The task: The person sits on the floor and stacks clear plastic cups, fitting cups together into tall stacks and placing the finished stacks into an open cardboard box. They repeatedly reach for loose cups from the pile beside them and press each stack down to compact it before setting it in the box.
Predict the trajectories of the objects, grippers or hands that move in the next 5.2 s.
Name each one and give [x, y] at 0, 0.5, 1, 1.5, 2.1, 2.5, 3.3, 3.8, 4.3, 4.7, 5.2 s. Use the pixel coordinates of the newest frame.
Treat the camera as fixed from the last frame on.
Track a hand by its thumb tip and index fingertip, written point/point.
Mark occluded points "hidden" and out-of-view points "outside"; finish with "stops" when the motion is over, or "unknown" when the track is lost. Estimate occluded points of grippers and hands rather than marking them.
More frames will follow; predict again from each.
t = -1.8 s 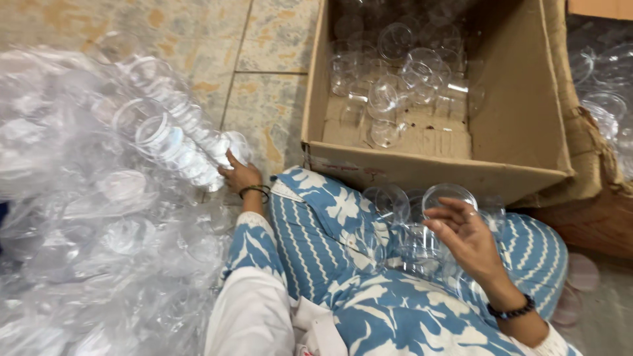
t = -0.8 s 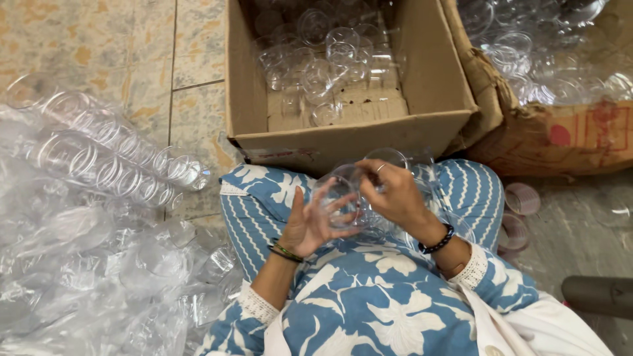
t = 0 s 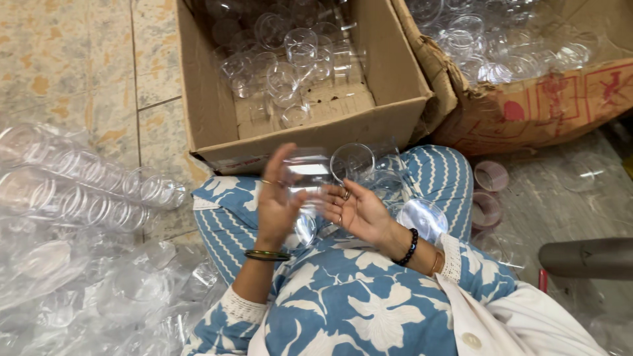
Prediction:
clear plastic cup: [307, 176] [269, 184] [280, 191] [286, 205] [317, 205] [312, 209] [140, 179] [146, 187] stops
clear round plastic lid: [421, 221] [421, 221] [421, 221] [401, 226] [341, 204] [328, 209] [137, 173] [139, 183] hidden hidden hidden
clear plastic cup: [352, 165] [352, 165] [352, 165] [352, 165] [352, 165] [352, 165] [352, 165] [352, 165] [352, 165] [362, 161] [323, 181]
clear round plastic lid: hidden hidden hidden hidden hidden hidden hidden hidden hidden [428, 169] [367, 157]
left hand: [309, 191]/[284, 145] [231, 181]/[253, 164] [243, 183]/[271, 172] [248, 191]/[280, 184] [286, 190]/[305, 176] [286, 194]/[298, 177] [138, 176]/[146, 173] [162, 188]/[166, 191] [310, 192]/[306, 177] [358, 186]/[349, 186] [279, 174]/[287, 170]
right hand: [345, 176]/[321, 187] [381, 196]/[365, 181] [497, 225]/[510, 196] [401, 240]/[405, 183] [332, 243]/[331, 170] [328, 250]/[327, 176] [326, 203]/[332, 149] [304, 247]/[290, 207] [341, 217]/[335, 166] [444, 169]/[446, 144] [399, 165]/[395, 157]

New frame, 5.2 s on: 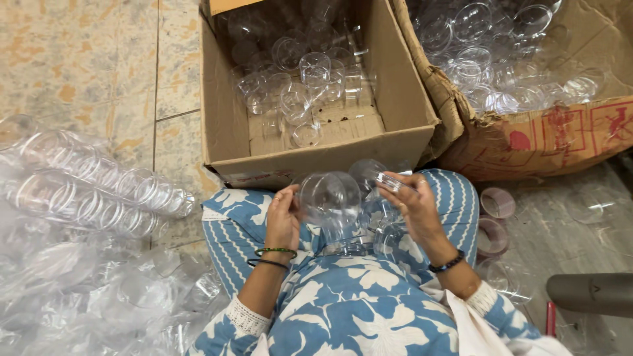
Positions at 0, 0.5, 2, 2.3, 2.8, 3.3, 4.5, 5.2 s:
clear plastic cup: [329, 199] [319, 196] [322, 200] [320, 206] [317, 210] [312, 214] [147, 195] [147, 195]
clear round plastic lid: [374, 178] [357, 193] [346, 201] [345, 206] [345, 209] [335, 214] [147, 191] hidden
clear plastic cup: hidden hidden hidden hidden hidden hidden [329, 211] [260, 204]
left hand: [288, 190]/[295, 187] [296, 192]/[305, 204] [328, 221]/[304, 178] [320, 214]/[305, 179] [297, 204]/[305, 179] [298, 211]/[301, 180] [190, 183]/[178, 191] [221, 206]/[248, 175]
right hand: [405, 188]/[401, 179] [340, 221]/[360, 184] [344, 228]/[348, 185] [338, 238]/[347, 186] [339, 245]/[342, 179] [332, 249]/[334, 182] [318, 210]/[317, 187] [300, 188]/[291, 177]

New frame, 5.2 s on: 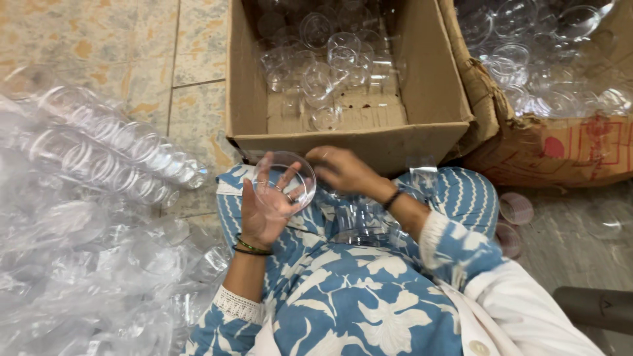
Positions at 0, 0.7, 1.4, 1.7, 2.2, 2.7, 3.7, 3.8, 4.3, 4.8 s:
clear plastic cup: [284, 184] [323, 183] [332, 197] [328, 198] [312, 183] [302, 198] [316, 195] [320, 198] [322, 194] [320, 202]
clear round plastic lid: [326, 176] [344, 176] [354, 197] [343, 198] [315, 176] [317, 196] [339, 193] [341, 198] [344, 194] [340, 201]
left hand: [246, 181]/[274, 153] [288, 167]/[314, 156] [302, 175]/[322, 161] [303, 179]/[317, 163] [298, 192]/[293, 171] [311, 228]/[277, 165] [276, 176]/[303, 163] [280, 177]/[306, 165] [320, 204]/[305, 168] [330, 218]/[305, 169]
right hand: [322, 172]/[313, 160] [340, 206]/[345, 173] [344, 234]/[350, 163] [340, 236]/[343, 168] [335, 197]/[334, 156] [338, 192]/[330, 181] [338, 233]/[346, 179] [334, 240]/[343, 184] [335, 228]/[345, 182] [340, 240]/[336, 169]

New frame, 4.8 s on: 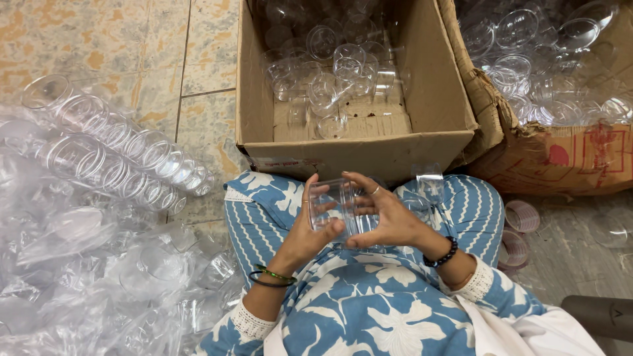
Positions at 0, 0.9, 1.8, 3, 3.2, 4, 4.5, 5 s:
clear plastic cup: [329, 208] [329, 213] [285, 212] [295, 212] [294, 213] [365, 129] [372, 122] [371, 123]
clear round plastic lid: [349, 207] [350, 213] [296, 210] [304, 211] [303, 212] [379, 126] [385, 123] [383, 123]
left hand: [339, 223]/[314, 175] [337, 225]/[322, 180] [297, 238]/[273, 188] [304, 231]/[292, 189] [303, 234]/[292, 192] [378, 154]/[368, 96] [381, 156]/[390, 91] [381, 155]/[378, 92]
right hand: [350, 245]/[345, 175] [356, 244]/[349, 178] [290, 224]/[284, 187] [305, 219]/[302, 191] [304, 223]/[302, 190] [374, 152]/[377, 98] [386, 148]/[384, 98] [381, 148]/[383, 99]

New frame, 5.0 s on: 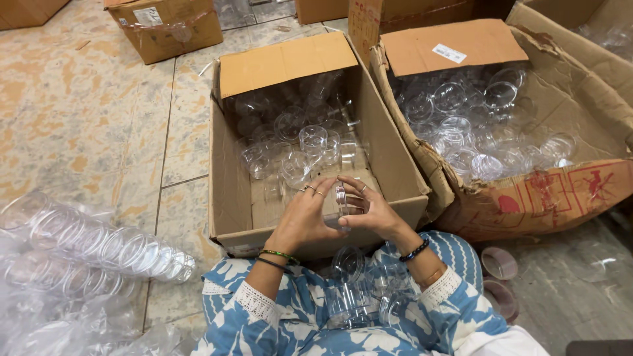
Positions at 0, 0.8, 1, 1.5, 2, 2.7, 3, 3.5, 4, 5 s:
clear plastic cup: [331, 203] [334, 202] [328, 201] [329, 203] [320, 199] [314, 194] [316, 195] [318, 193] [305, 210] [90, 251]
clear round plastic lid: [342, 202] [345, 202] [342, 201] [338, 203] [333, 197] [324, 192] [325, 194] [327, 192] [305, 197] [87, 244]
left hand: [344, 232]/[332, 176] [343, 234]/[324, 177] [335, 233]/[316, 175] [340, 235]/[322, 180] [334, 233]/[313, 176] [335, 230]/[312, 175] [340, 222]/[316, 177] [339, 219]/[317, 172] [305, 207]/[292, 186] [142, 234]/[94, 252]
right hand: [344, 224]/[340, 178] [336, 223]/[334, 179] [337, 233]/[338, 176] [334, 222]/[337, 182] [334, 232]/[329, 178] [334, 230]/[325, 182] [335, 219]/[331, 176] [331, 213]/[331, 172] [327, 231]/[325, 188] [293, 229]/[294, 194]

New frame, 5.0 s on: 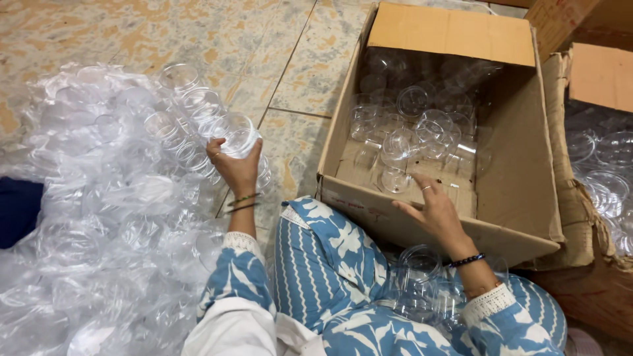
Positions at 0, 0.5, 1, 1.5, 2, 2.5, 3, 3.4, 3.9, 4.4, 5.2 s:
clear plastic cup: [235, 136] [241, 150] [237, 133] stops
clear round plastic lid: [234, 130] [240, 144] [235, 127] stops
clear plastic cup: hidden hidden [415, 291] [359, 239] [325, 223] [368, 249] [405, 261] [416, 272] [413, 273] [413, 279] [368, 249]
clear round plastic lid: hidden hidden [425, 263] [425, 263] [416, 263] [449, 263] [427, 264] [442, 282] [440, 284] [433, 287] [378, 245]
left hand: [261, 141]/[223, 138] [262, 153]/[213, 145] [355, 236]/[341, 212] [339, 232]/[357, 223] [298, 216]/[327, 209] [343, 232]/[373, 230] [384, 242]/[408, 234] [399, 256]/[408, 239] [388, 248]/[403, 239] [396, 258]/[406, 243] [356, 264]/[349, 241]
right hand: [396, 204]/[414, 172] [405, 199]/[415, 183] [402, 299]/[408, 264] [415, 271]/[419, 244] [422, 282]/[424, 267] [448, 269]/[464, 274] [435, 268]/[444, 239] [427, 302]/[451, 246] [419, 319]/[446, 254] [412, 321]/[436, 252] [390, 271]/[395, 233]

